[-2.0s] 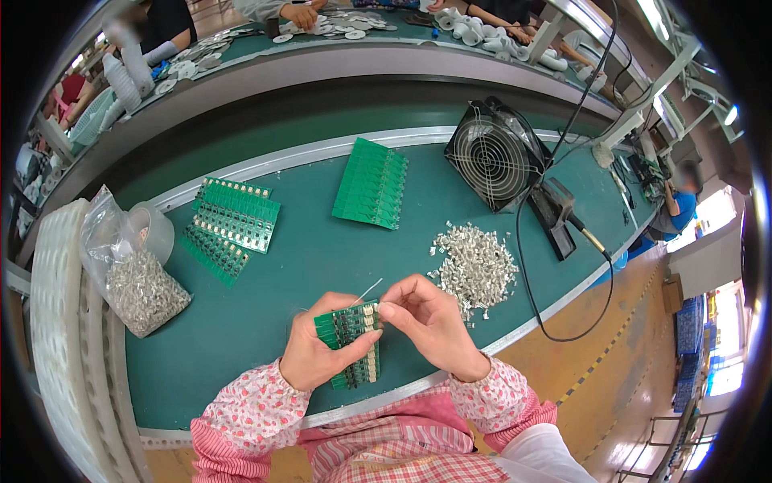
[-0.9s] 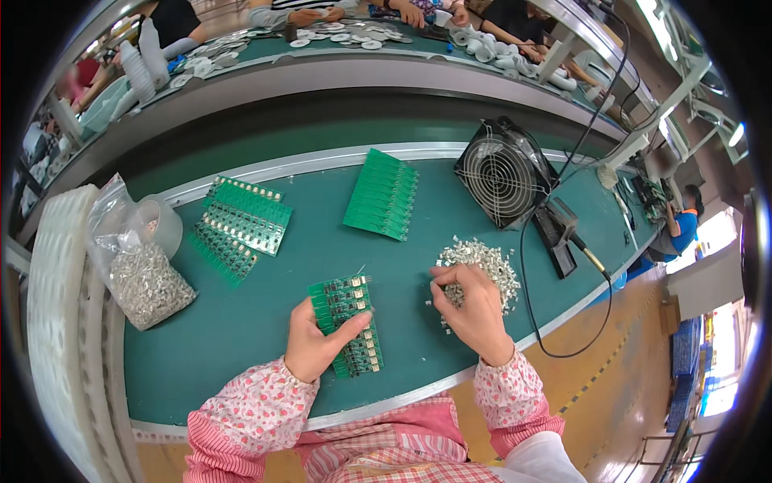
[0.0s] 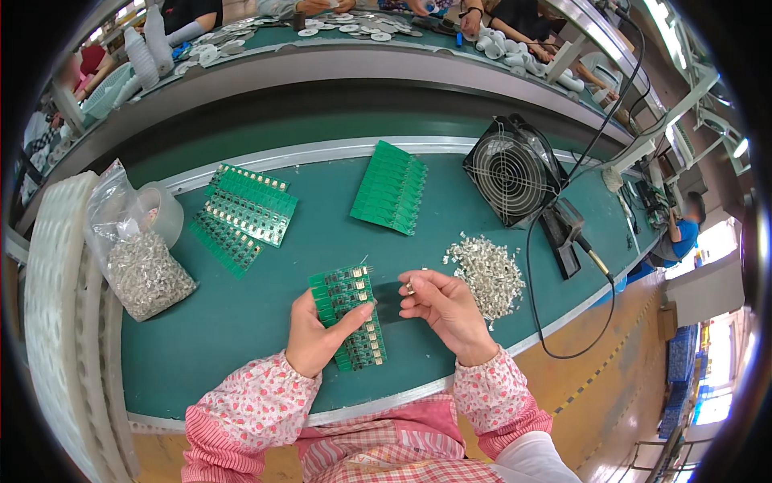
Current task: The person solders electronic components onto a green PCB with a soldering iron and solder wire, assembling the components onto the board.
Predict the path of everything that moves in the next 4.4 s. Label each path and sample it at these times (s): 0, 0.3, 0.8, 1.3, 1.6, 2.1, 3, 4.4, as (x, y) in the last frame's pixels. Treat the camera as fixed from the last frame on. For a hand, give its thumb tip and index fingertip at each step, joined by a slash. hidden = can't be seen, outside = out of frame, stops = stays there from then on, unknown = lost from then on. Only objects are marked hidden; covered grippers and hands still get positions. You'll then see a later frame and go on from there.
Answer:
small silver component: (409, 287) (415, 292) (404, 281) (368, 278) (366, 278) (373, 286) hidden hidden
right hand: (417, 282)/(402, 275) (420, 299)/(411, 284) (422, 292)/(419, 279) (375, 284)/(381, 274) (373, 281)/(380, 271) (378, 291)/(387, 279) (414, 296)/(411, 279) (436, 274)/(438, 259)

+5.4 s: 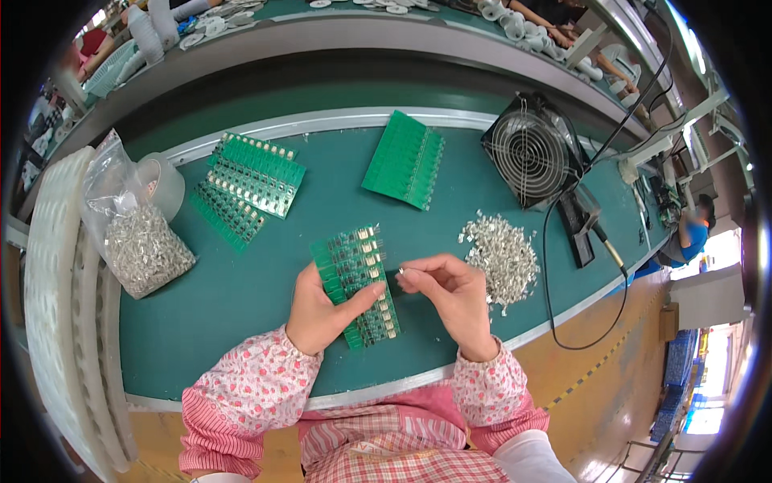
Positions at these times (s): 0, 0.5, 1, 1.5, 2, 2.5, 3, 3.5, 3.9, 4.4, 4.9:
green PCB panel with connectors: (357, 286) (356, 293) (354, 299) (355, 300) (359, 289) (357, 289) (359, 285) (358, 287) (358, 292) (305, 244) (340, 270)
small silver component: (401, 273) (379, 277) (378, 279) (376, 284) hidden hidden hidden hidden hidden hidden hidden
small silver component: hidden hidden hidden hidden hidden hidden (398, 265) (387, 278) (387, 285) hidden hidden
left hand: (380, 290)/(370, 264) (378, 297)/(372, 273) (377, 300)/(370, 278) (378, 305)/(372, 283) (378, 301)/(366, 272) (375, 298)/(363, 266) (380, 296)/(369, 269) (380, 300)/(368, 271) (381, 303)/(371, 276) (325, 255)/(311, 228) (363, 283)/(352, 257)
right hand: (409, 278)/(406, 268) (387, 279)/(385, 277) (387, 282)/(384, 283) (381, 289)/(385, 286) (455, 255)/(461, 241) (452, 252)/(456, 243) (407, 277)/(408, 265) (393, 284)/(391, 283) (390, 290)/(392, 287) (401, 302)/(404, 288) (407, 284)/(405, 275)

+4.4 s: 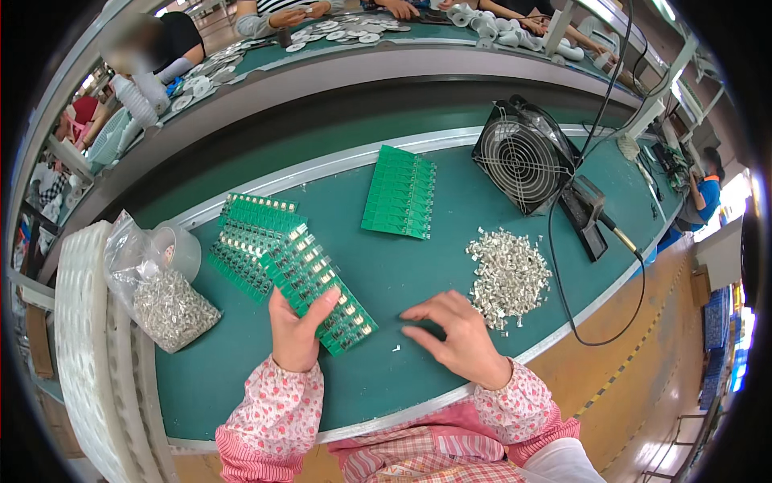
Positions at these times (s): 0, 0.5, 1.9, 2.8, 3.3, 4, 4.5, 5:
green PCB panel with connectors: (316, 289) (352, 307) (355, 304) (363, 308) (312, 282) (345, 297) stops
small silver component: hidden hidden hidden hidden (383, 329) (409, 301) (395, 306) (383, 308)
left hand: (336, 296)/(319, 273) (375, 316)/(362, 294) (384, 325)/(370, 300) (389, 325)/(381, 306) (336, 293)/(325, 276) (374, 315)/(364, 295) (374, 314)/(364, 295) (376, 317)/(368, 302)
right hand: (415, 328)/(416, 315) (418, 310)/(416, 302) (455, 299)/(460, 283) (419, 310)/(413, 303) (400, 337)/(391, 324) (417, 307)/(420, 299) (409, 307)/(411, 301) (391, 309)/(390, 308)

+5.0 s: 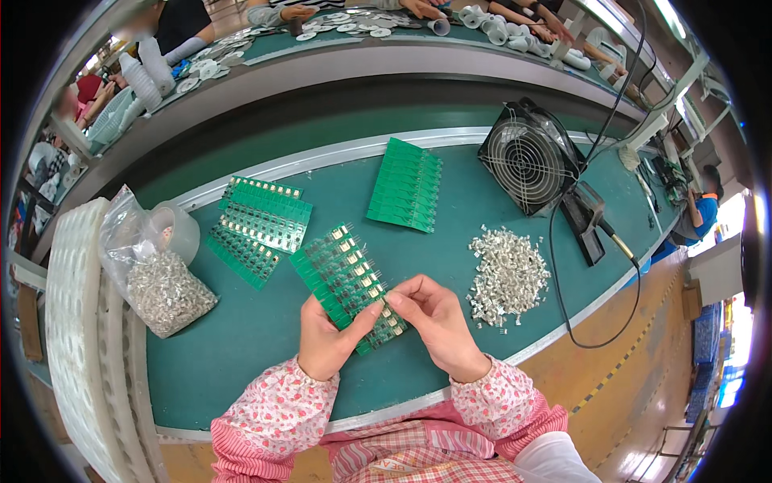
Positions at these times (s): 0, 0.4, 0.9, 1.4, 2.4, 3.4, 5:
green PCB panel with connectors: (349, 289) (352, 292) (347, 273) (355, 282) (358, 281) (354, 279) (349, 273)
small silver component: hidden hidden hidden hidden (459, 268) (396, 301) hidden
right hand: (394, 298)/(392, 298) (392, 302)/(395, 299) (448, 325)/(465, 301) (475, 289)/(478, 277) (467, 268)/(469, 266) (401, 304)/(401, 304) (425, 304)/(419, 292)

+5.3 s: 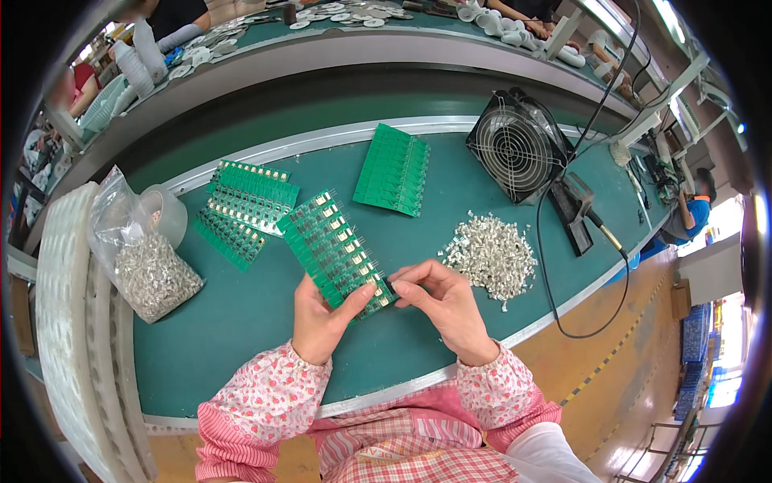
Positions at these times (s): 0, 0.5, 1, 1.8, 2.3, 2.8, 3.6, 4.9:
small silver component: hidden hidden hidden hidden hidden (426, 270) (385, 282) hidden
right hand: (401, 285)/(400, 284) (387, 287)/(391, 287) (412, 283)/(418, 270) (457, 265)/(457, 254) (448, 255)/(450, 249) (435, 280)/(433, 267) (391, 286)/(390, 281) (395, 284)/(401, 279)

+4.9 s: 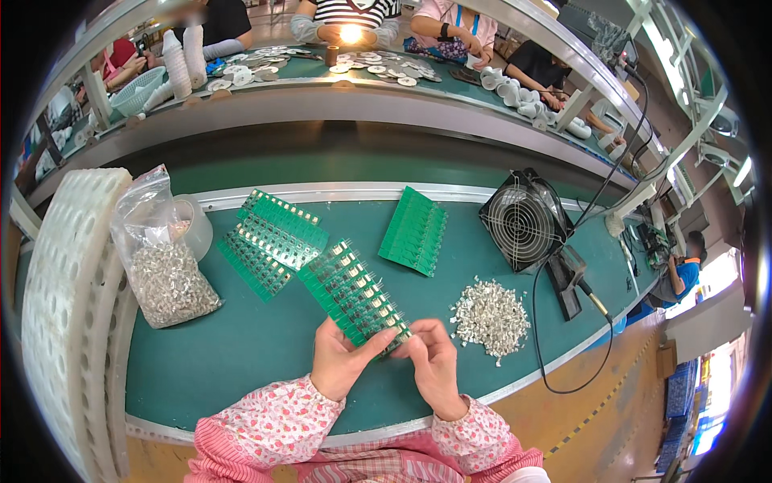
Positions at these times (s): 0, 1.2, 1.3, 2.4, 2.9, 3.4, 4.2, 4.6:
green PCB panel with connectors: (355, 298) (416, 351) (416, 351) (419, 400) (420, 400) (435, 396) stops
soldering iron: (585, 286) (585, 286) (585, 286) (585, 286) (585, 286) (585, 286) (526, 415) (515, 414)
solder wire: hidden (354, 323) (357, 325) (353, 391) (354, 409) (385, 416) (401, 415) (402, 417)
left hand: (389, 332)/(379, 311) (362, 349)/(369, 336) (364, 350)/(369, 336) (348, 399)/(372, 387) (372, 417)/(378, 399) (420, 433)/(406, 428) (437, 423)/(427, 427) (438, 424)/(427, 430)
right hand: (409, 335)/(413, 331) (451, 367)/(454, 354) (453, 366)/(456, 354) (456, 410)/(461, 394) (454, 415)/(458, 400) (597, 303)/(589, 295) (528, 410)/(534, 407) (508, 412)/(515, 407)

